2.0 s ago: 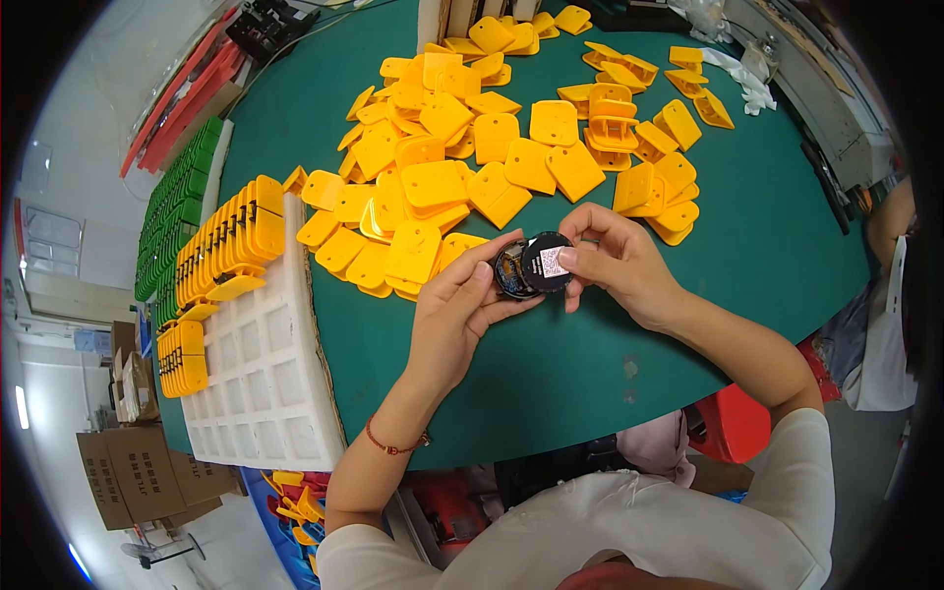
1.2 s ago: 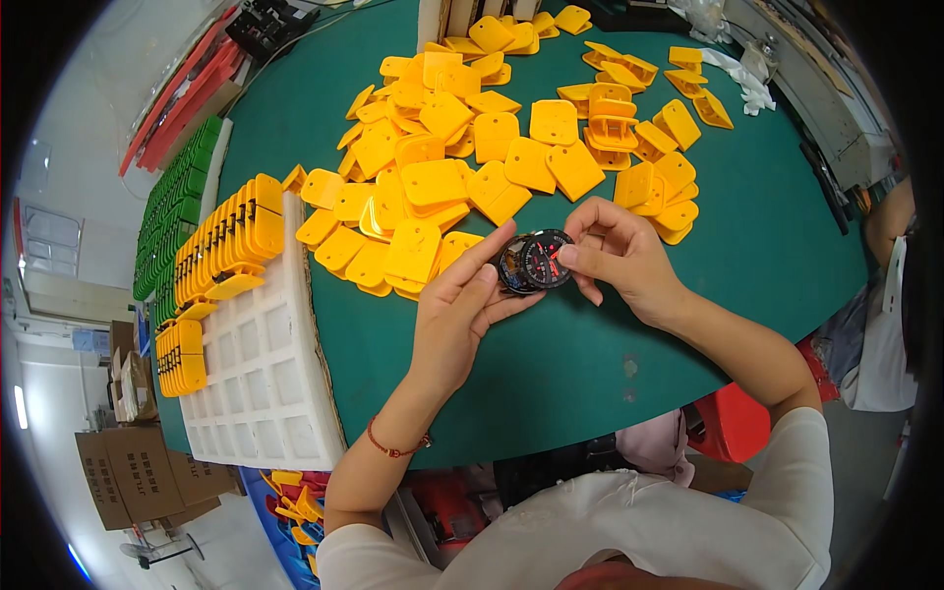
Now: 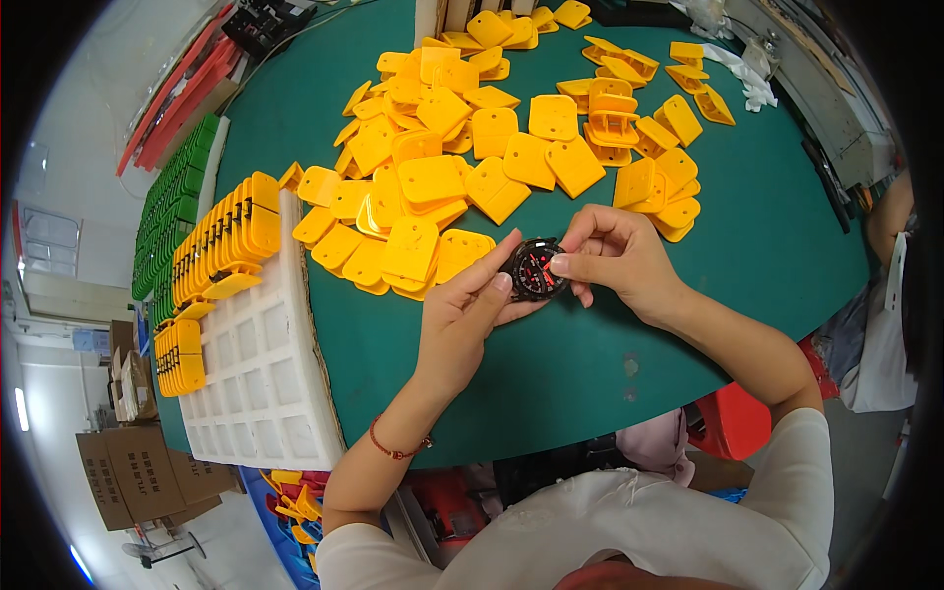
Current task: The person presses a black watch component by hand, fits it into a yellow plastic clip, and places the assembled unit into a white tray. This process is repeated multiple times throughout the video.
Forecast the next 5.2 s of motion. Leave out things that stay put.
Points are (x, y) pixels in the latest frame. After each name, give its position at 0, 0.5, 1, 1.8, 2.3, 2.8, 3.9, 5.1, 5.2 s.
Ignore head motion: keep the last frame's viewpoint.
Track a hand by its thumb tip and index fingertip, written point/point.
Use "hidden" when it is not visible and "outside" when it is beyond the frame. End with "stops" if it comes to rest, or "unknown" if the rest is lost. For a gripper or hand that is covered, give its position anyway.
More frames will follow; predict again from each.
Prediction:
black watch with red-marked dial: (534, 270) (536, 273) (555, 293) (562, 318) (541, 287) (546, 290) (542, 288) (550, 301) (550, 301)
right hand: (561, 266)/(574, 256) (555, 280)/(576, 258) (561, 306)/(571, 287) (569, 331)/(585, 313) (562, 305)/(580, 246) (565, 287)/(569, 271) (554, 292)/(562, 281) (558, 298)/(565, 299) (559, 299)/(565, 299)

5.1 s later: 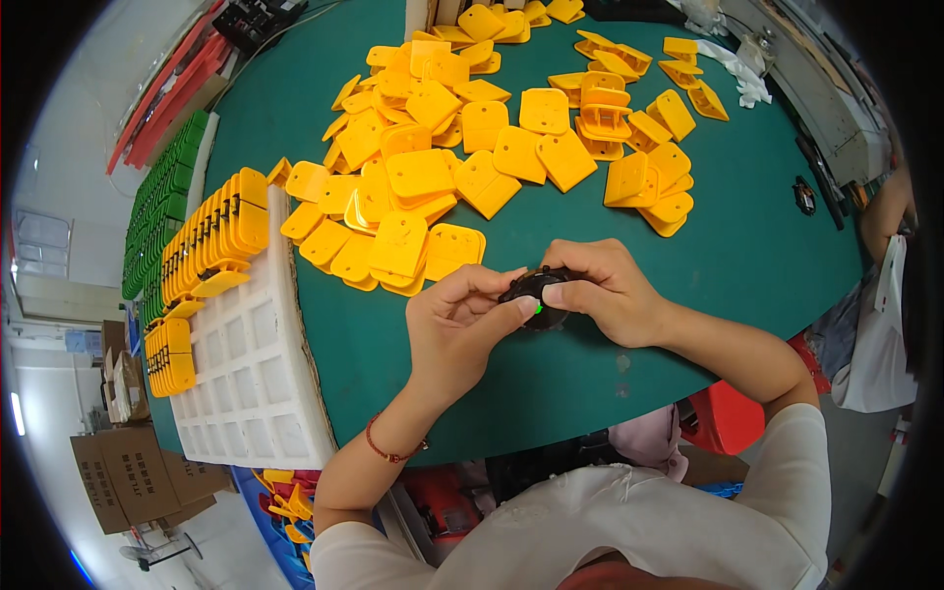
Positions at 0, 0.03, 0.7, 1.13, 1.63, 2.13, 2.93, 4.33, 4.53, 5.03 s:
black watch with red-marked dial: (540, 296) (540, 296) (524, 286) (493, 264) (488, 263) (484, 266) (482, 244) (518, 276) (520, 274) (544, 287)
yellow plastic clip: (625, 178) (625, 178) (625, 178) (620, 177) (570, 215) (563, 230) (554, 216) (511, 316) (514, 314) (538, 326)
yellow plastic clip: (566, 159) (566, 159) (566, 159) (566, 159) (566, 159) (566, 159) (566, 159) (580, 174) (589, 182) (580, 221)
left hand: (524, 307)/(520, 282) (524, 307)/(521, 283) (509, 294)/(506, 260) (480, 266)/(469, 239) (479, 265)/(469, 241) (473, 268)/(461, 247) (473, 262)/(452, 235) (529, 296)/(509, 245) (530, 296)/(507, 245) (552, 311)/(526, 256)
right hand: (548, 294)/(555, 294) (549, 294)/(555, 294) (543, 296)/(545, 273) (621, 189)/(622, 147) (594, 229)/(573, 188) (583, 243)/(571, 210) (566, 232)/(575, 196) (586, 195)/(597, 150) (586, 195)/(588, 150) (582, 199)/(604, 202)

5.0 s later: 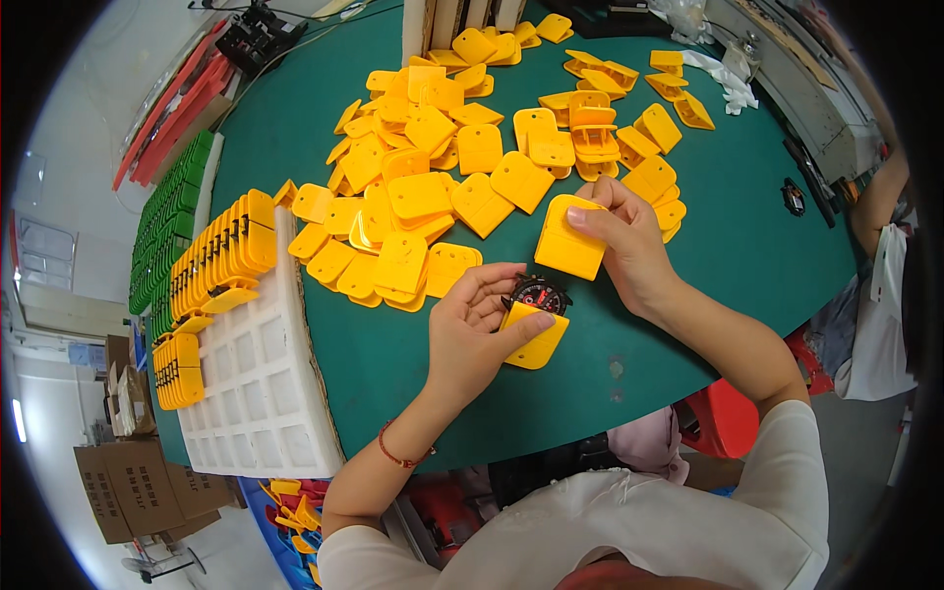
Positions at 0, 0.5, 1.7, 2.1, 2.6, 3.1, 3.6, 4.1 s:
black watch with red-marked dial: (538, 299) (519, 289) hidden hidden hidden hidden hidden hidden
black round watch: (792, 198) (792, 198) (792, 198) (792, 198) (792, 198) (792, 198) (770, 202) (528, 260)
yellow plastic clip: (534, 336) (535, 331) (194, 379) (195, 376) hidden hidden hidden hidden
yellow plastic clip: (571, 236) (555, 267) (189, 348) (190, 345) hidden hidden hidden hidden
left hand: (547, 321)/(522, 271) (547, 311)/(519, 265) (193, 359)/(175, 360) (196, 363)/(167, 355) (200, 318)/(149, 280) (766, 241)/(759, 175) (756, 224)/(757, 163) (518, 282)/(502, 217)
right hand: (571, 215)/(593, 217) (556, 255)/(593, 248) (564, 234)/(538, 215) (558, 247)/(533, 222) (522, 268)/(509, 234) (535, 174)/(489, 202) (539, 167)/(495, 193) (550, 225)/(535, 246)

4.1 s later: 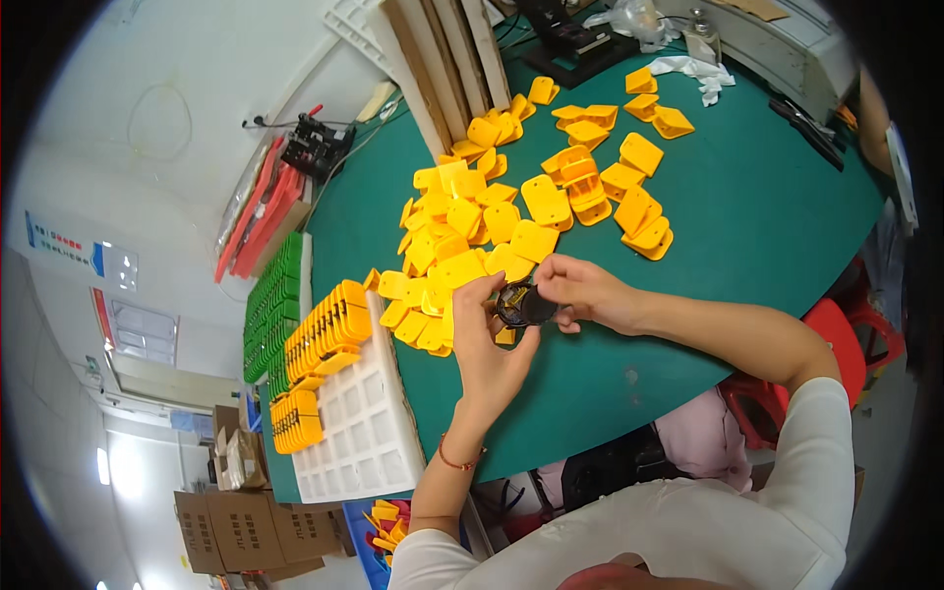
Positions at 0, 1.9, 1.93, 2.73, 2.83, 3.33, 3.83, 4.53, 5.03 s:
black round watch: (522, 304) (528, 307) (528, 307) (532, 306) (532, 306) (534, 309) (540, 316) (551, 336) (533, 322)
left hand: (534, 321)/(506, 277) (522, 319)/(523, 287) (522, 319)/(523, 287) (524, 326)/(523, 289) (524, 328)/(523, 289) (536, 329)/(525, 293) (542, 334)/(537, 310) (552, 348)/(550, 323) (539, 335)/(528, 312)
right hand: (545, 274)/(544, 291) (553, 296)/(564, 285) (553, 296)/(564, 285) (555, 303)/(568, 288) (556, 304)/(570, 288) (556, 309)/(570, 292) (558, 321)/(565, 301) (565, 335)/(583, 329) (554, 313)/(554, 291)

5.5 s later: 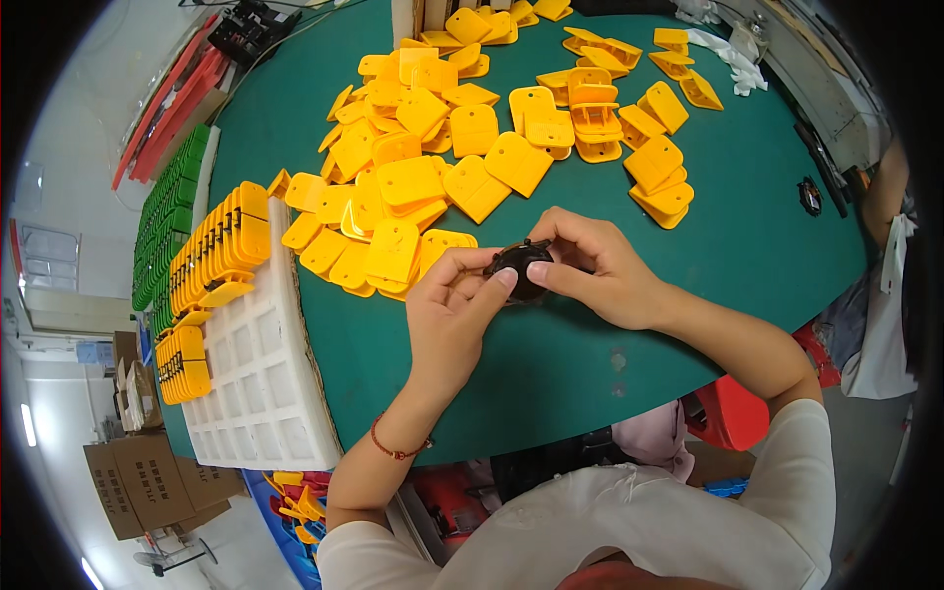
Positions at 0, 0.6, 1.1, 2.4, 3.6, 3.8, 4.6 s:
black round watch: (522, 271) (528, 283) (528, 285) (517, 272) (481, 239) (475, 238) (478, 253)
yellow plastic clip: (596, 122) (596, 122) (596, 122) (597, 140) (551, 171) (548, 185) (507, 283)
left hand: (507, 278)/(502, 255) (511, 289)/(505, 278) (510, 293)/(505, 276) (500, 275)/(490, 259) (470, 252)/(456, 228) (467, 253)/(452, 225) (466, 260)/(456, 225)
right hand: (538, 275)/(539, 264) (540, 274)/(542, 274) (540, 275)/(549, 275) (607, 175)/(592, 144) (568, 189)/(564, 141) (569, 189)/(565, 161) (570, 197)/(565, 172)

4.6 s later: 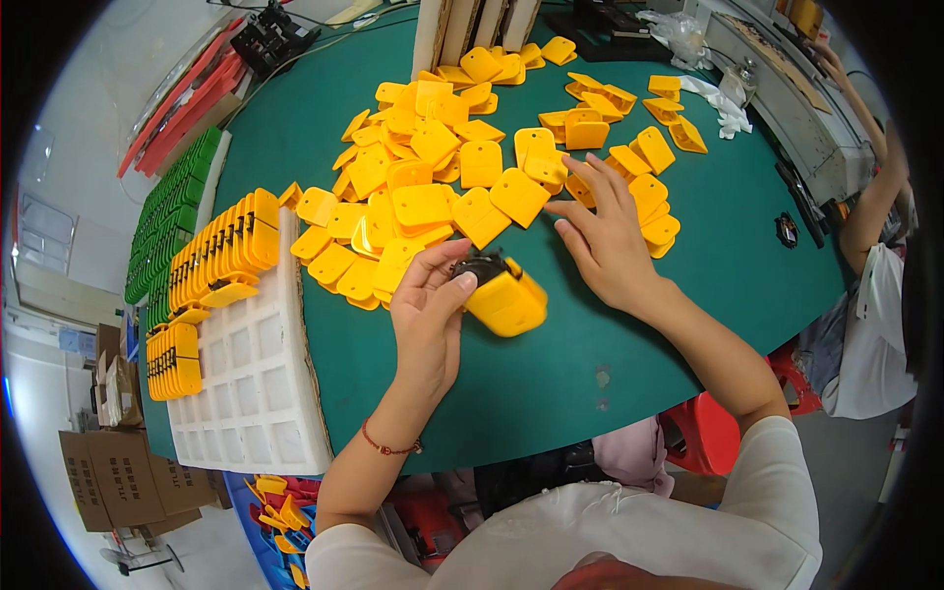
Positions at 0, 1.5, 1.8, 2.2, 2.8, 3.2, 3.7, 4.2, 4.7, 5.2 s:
black round watch: (786, 230) (786, 230) (786, 230) (786, 230) (786, 230) (786, 230) (770, 228) (522, 281) (511, 285) (515, 270)
yellow plastic clip: (507, 301) (485, 303) (227, 328) (188, 370) hidden hidden hidden hidden hidden hidden
yellow plastic clip: (546, 167) (521, 238) (224, 273) (183, 336) hidden hidden hidden hidden hidden hidden
left hand: (470, 279)/(462, 248) (507, 287)/(473, 243) (232, 302)/(207, 293) (191, 348)/(174, 346) (346, 220)/(352, 181) (755, 267)/(765, 224) (760, 251)/(759, 192) (527, 318)/(502, 238) (521, 318)/(505, 264) (489, 290)/(491, 242)
right hand: (564, 229)/(561, 207) (557, 242)/(536, 222) (571, 221)/(530, 216) (563, 231)/(529, 240) (524, 256)/(503, 259) (501, 240)/(478, 251) (508, 222)/(482, 241) (540, 233)/(524, 257) (535, 269)/(531, 268) (544, 262)/(544, 259)

